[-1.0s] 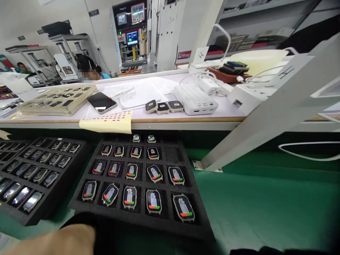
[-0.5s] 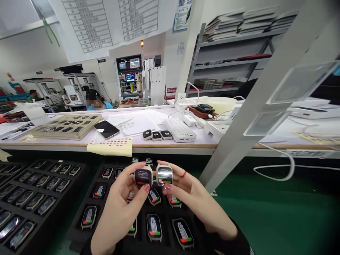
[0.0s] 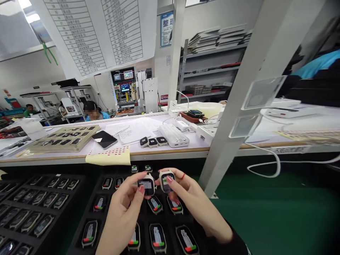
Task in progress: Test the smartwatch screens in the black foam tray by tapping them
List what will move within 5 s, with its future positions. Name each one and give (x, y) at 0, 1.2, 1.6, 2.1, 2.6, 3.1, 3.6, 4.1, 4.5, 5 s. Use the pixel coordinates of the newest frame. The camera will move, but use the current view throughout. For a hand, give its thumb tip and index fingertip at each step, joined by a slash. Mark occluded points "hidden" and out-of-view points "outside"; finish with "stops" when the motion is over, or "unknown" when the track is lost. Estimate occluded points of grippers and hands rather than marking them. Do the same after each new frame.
silver square smartwatch: (146, 186) (143, 182) (142, 181) (143, 181) (144, 182) (145, 183) (148, 186) (159, 195) (161, 195) (133, 184)
silver square smartwatch: (167, 181) (175, 178) (171, 178) (172, 179) (171, 180) (169, 180) (166, 179) (168, 187) stops
left hand: (142, 185)/(144, 172) (152, 189)/(140, 167) (148, 187)/(140, 167) (148, 188)/(142, 168) (149, 188)/(142, 168) (152, 191)/(144, 169) (156, 197)/(146, 167) (169, 215)/(156, 174) (170, 211)/(161, 178) (138, 191)/(130, 166)
right hand: (166, 173)/(159, 173) (184, 172)/(168, 167) (172, 185)/(163, 167) (173, 182)/(164, 169) (171, 186)/(162, 169) (169, 193)/(162, 169) (167, 184)/(163, 170) (171, 207)/(170, 206) (170, 202)/(166, 207) (235, 182)/(229, 181)

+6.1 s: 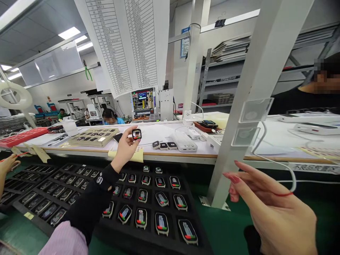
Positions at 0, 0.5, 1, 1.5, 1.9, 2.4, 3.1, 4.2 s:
silver square smartwatch: (137, 134) (138, 143) (162, 186) (160, 187) stops
left hand: (141, 140)/(137, 128) (144, 150)/(140, 136) (169, 197)/(165, 172) (164, 198)/(163, 173) (163, 197)/(162, 172) (163, 195)/(162, 172) (166, 206)/(160, 172) (160, 197)/(161, 172)

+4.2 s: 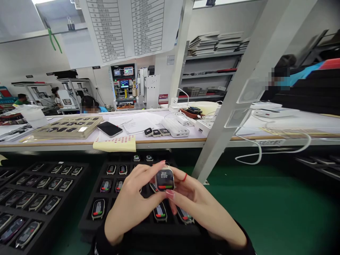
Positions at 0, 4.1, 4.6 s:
silver square smartwatch: (165, 179) (146, 175) (146, 175)
silver square smartwatch: (149, 158) hidden (160, 156)
left hand: (165, 190)/(166, 161) (139, 152)/(138, 147) (139, 150)/(138, 147)

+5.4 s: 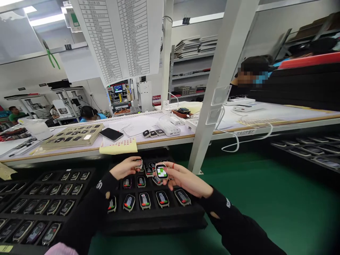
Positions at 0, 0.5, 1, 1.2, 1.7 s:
silver square smartwatch: (140, 165) (129, 168) (130, 164) (129, 165) (136, 165)
silver square smartwatch: (161, 171) (149, 166) (146, 161) stops
left hand: (143, 162)/(142, 158) (136, 174)/(129, 157) (136, 169)/(130, 154) (131, 165)/(129, 155) (134, 166)/(135, 155)
right hand: (160, 168)/(157, 167) (146, 160)/(142, 161) (146, 157)/(142, 157) (142, 162)/(141, 157) (143, 161)/(142, 158)

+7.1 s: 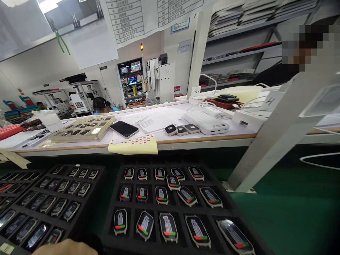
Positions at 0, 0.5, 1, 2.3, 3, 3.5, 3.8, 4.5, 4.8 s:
silver square smartwatch: hidden hidden (131, 205) (155, 176) (149, 173) (147, 171) (146, 171) stops
silver square smartwatch: hidden hidden (198, 190) (182, 175) (181, 173) (182, 172) (181, 174) (186, 175) (184, 174)

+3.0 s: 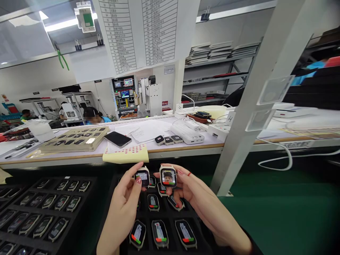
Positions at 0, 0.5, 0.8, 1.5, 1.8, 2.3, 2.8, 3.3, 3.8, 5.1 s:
silver square smartwatch: (142, 178) (140, 177) (139, 177) (138, 178) (138, 178) (144, 181) (144, 183) (148, 184) (145, 184) (129, 175)
silver square smartwatch: (168, 176) (169, 176) (168, 177) (172, 178) (170, 177) (166, 181) (167, 181) (166, 182) (166, 181) (178, 177)
left hand: (139, 176)/(139, 163) (141, 180)/(138, 163) (142, 180)/(138, 163) (142, 181)/(136, 163) (142, 182)/(137, 164) (147, 184)/(142, 166) (142, 180)/(142, 167) (150, 188)/(146, 168) (150, 186)/(146, 172) (133, 182)/(131, 168)
right hand: (175, 167)/(160, 165) (178, 168)/(163, 165) (168, 180)/(161, 166) (171, 178)/(164, 166) (171, 177)/(163, 166) (167, 179)/(159, 169) (165, 177)/(159, 171) (166, 180)/(159, 170) (164, 185)/(157, 172) (178, 184)/(173, 169)

